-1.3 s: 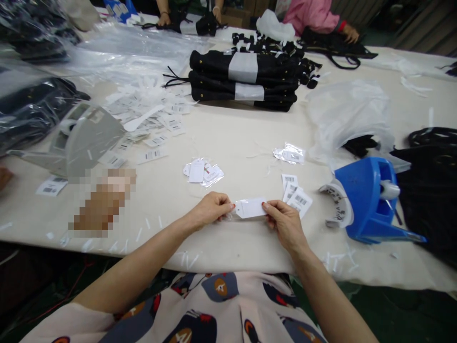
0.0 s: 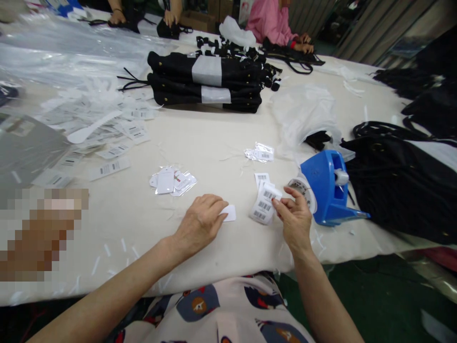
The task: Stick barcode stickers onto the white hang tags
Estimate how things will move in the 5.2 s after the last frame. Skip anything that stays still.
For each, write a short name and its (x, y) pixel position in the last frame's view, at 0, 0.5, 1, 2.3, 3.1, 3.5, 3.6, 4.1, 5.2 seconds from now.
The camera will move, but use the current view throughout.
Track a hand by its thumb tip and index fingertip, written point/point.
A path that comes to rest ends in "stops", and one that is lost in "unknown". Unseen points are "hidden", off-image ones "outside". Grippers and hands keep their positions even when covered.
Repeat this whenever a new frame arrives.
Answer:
white hang tag: (227, 213) (215, 213) (215, 213) (215, 213) (215, 213) (215, 213) (215, 213) hidden (216, 214)
barcode sticker backing strip: (265, 203) (262, 208) (258, 212) (272, 209) (267, 200) stops
barcode sticker: hidden hidden hidden (269, 236) (241, 197) (247, 205) (244, 206) (239, 205) (223, 213)
left hand: (224, 213)/(229, 207) (266, 218)/(266, 217) (265, 218)/(264, 221) (273, 221)/(267, 224) (236, 191)/(235, 193) (241, 198)/(240, 200) (240, 199)/(239, 201) (231, 207)/(233, 204) (210, 223)/(213, 225)
right hand: (275, 199)/(285, 189) (264, 217)/(263, 199) (265, 214)/(260, 214) (277, 241)/(280, 195) (270, 221)/(270, 226) (286, 238)/(294, 241) (287, 236)/(295, 239) (248, 210)/(248, 212) (226, 211)/(232, 215)

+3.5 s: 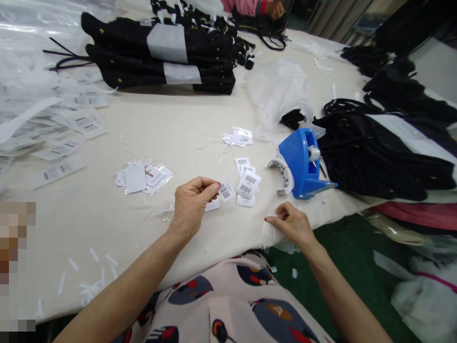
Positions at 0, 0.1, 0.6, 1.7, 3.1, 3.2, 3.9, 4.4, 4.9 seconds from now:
white hang tag: (211, 204) (211, 204) hidden (202, 204) (201, 204) (198, 204) (203, 206) (202, 208) (195, 215)
barcode sticker: (226, 191) (223, 192) (219, 193) (203, 203) (202, 205) (202, 205) (204, 207) (203, 208) hidden
left hand: (219, 185)/(218, 187) (218, 186)/(217, 189) (210, 196)/(213, 192) (191, 215)/(194, 216) (191, 216)/(197, 212) (192, 217)/(198, 212) (186, 211)/(191, 203) (187, 210)/(184, 206) (197, 213)/(194, 205)
right hand: (268, 217)/(275, 218) (269, 215)/(276, 216) (228, 196)/(229, 198) (207, 200)/(214, 203) (206, 208)/(204, 201) (200, 218)/(198, 204) (213, 211)/(213, 195) (212, 208)/(213, 199) (207, 206)/(209, 202)

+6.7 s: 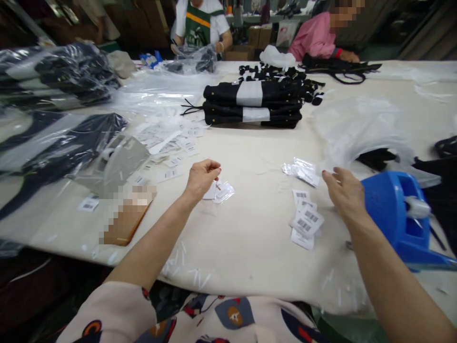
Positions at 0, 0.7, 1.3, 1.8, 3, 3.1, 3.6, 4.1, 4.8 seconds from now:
white hang tag: (209, 191) (208, 187) (249, 201) (264, 219) (257, 227) (257, 227) (256, 227) (258, 227) hidden
barcode sticker backing strip: (308, 221) (308, 221) (308, 221) (308, 221) (308, 221) (308, 221) (308, 221) (306, 217) (285, 230)
left hand: (223, 172)/(222, 170) (212, 190)/(204, 183) (243, 202)/(238, 205) (260, 230)/(254, 236) (240, 227)/(233, 232) (235, 227)/(229, 232) (239, 229)/(244, 227) (239, 230)/(249, 234) (287, 241)/(287, 238)

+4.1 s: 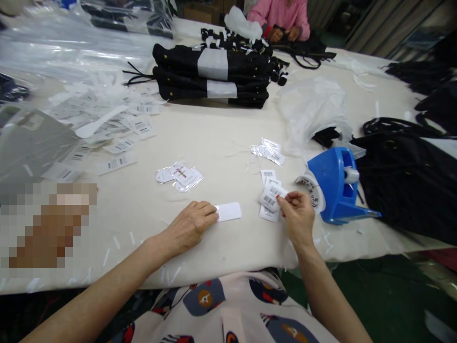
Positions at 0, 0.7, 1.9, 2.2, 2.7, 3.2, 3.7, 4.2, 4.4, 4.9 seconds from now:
barcode sticker backing strip: (272, 195) (251, 212) (246, 214) (248, 213) (269, 203) (265, 201) (256, 195) stops
barcode sticker: hidden hidden hidden hidden (296, 218) (293, 233) (253, 200) (241, 196) (239, 201) (240, 207)
left hand: (208, 218)/(220, 220) (255, 222)/(255, 219) (254, 219)/(252, 220) (254, 219)/(254, 222) (267, 211)/(269, 215) (273, 206)/(269, 209) (250, 193)/(247, 197) (236, 192)/(234, 195) (234, 195)/(232, 198) (234, 201)/(233, 204)
right hand: (280, 197)/(291, 197) (250, 221)/(249, 201) (254, 215)/(247, 217) (259, 211)/(253, 220) (308, 217)/(300, 187) (306, 237)/(293, 197) (280, 203)/(274, 196) (259, 210)/(258, 213) (262, 231)/(263, 235) (267, 222)/(269, 222)

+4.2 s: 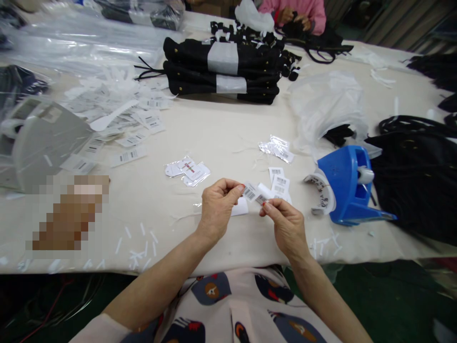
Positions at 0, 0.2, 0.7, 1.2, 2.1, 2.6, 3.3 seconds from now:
barcode sticker: (250, 192) (247, 197) (249, 203) (245, 205) (237, 207) (234, 208) (233, 208)
left hand: (245, 188)/(244, 191) (243, 192)/(241, 194) (243, 197)/(241, 200) (238, 201)/(240, 202) (220, 216)/(228, 215) (219, 217)/(225, 215) (218, 218)/(228, 213)
right hand: (267, 207)/(266, 210) (270, 228)/(271, 232) (275, 219)/(277, 220) (257, 203)/(257, 202) (243, 203)/(247, 206) (238, 204)/(242, 207) (238, 204)/(242, 207)

